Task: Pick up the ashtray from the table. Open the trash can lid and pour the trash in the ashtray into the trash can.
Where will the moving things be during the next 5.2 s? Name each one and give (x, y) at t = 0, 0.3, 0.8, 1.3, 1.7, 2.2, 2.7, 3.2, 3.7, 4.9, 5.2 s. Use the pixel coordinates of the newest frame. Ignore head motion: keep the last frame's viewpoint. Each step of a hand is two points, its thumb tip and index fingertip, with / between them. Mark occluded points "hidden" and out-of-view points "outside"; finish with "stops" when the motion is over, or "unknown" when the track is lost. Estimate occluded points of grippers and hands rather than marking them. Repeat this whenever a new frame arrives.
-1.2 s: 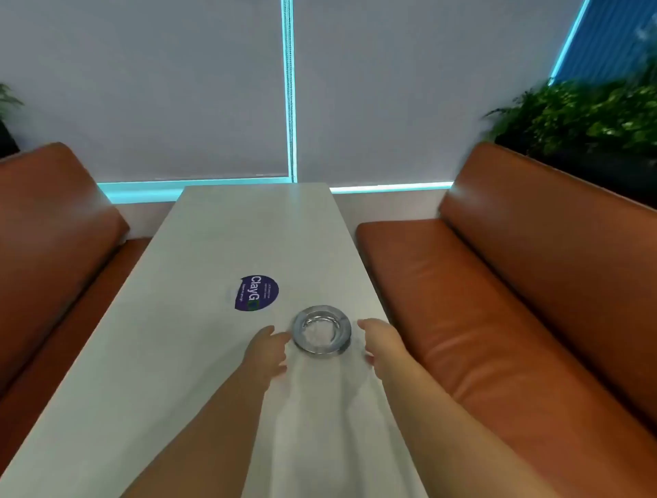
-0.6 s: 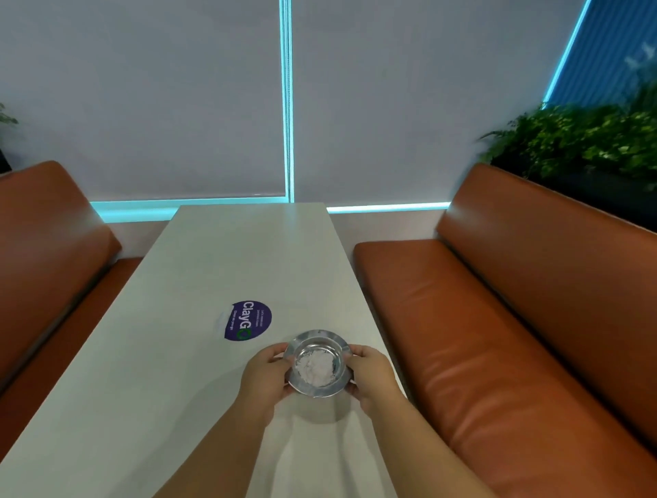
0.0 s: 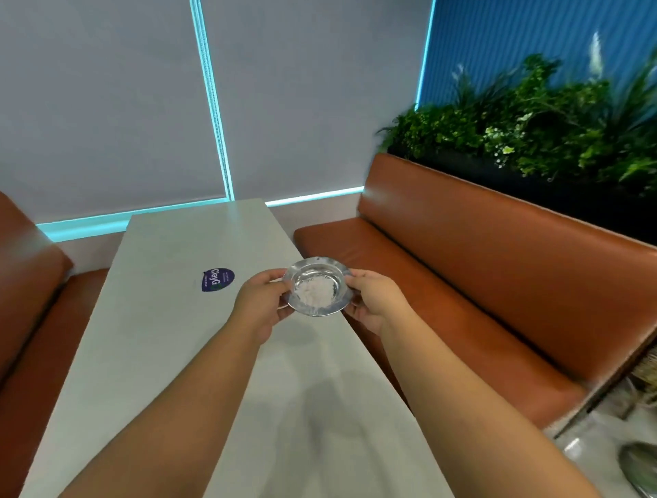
round metal ashtray: (317, 286) (398, 356) outside outside outside outside outside outside outside outside outside
white trash can swing lid: hidden outside outside outside outside stops
left hand: (292, 285)/(295, 275) (364, 348)/(367, 335) outside/(543, 491) (433, 493)/(425, 470) outside/(400, 459) outside/(401, 466) outside/(401, 474) stops
right hand: (342, 282)/(336, 276) (428, 352)/(426, 348) outside outside outside outside outside outside outside outside outside

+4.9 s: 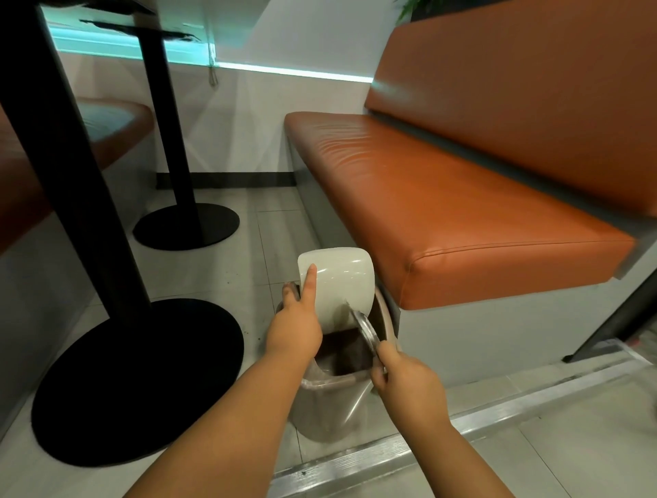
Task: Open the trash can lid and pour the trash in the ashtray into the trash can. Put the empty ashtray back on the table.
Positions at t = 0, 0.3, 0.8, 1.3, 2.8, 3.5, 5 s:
round metal ashtray: (368, 334) (350, 332) (356, 327) (366, 327) outside outside outside
left hand: (306, 320)/(308, 263) (310, 320)/(308, 263) (311, 322)/(308, 264) (304, 319)/(307, 262) outside outside outside
right hand: (376, 381)/(379, 375) (389, 364)/(383, 355) (388, 355)/(387, 357) (388, 348)/(397, 361) outside outside outside

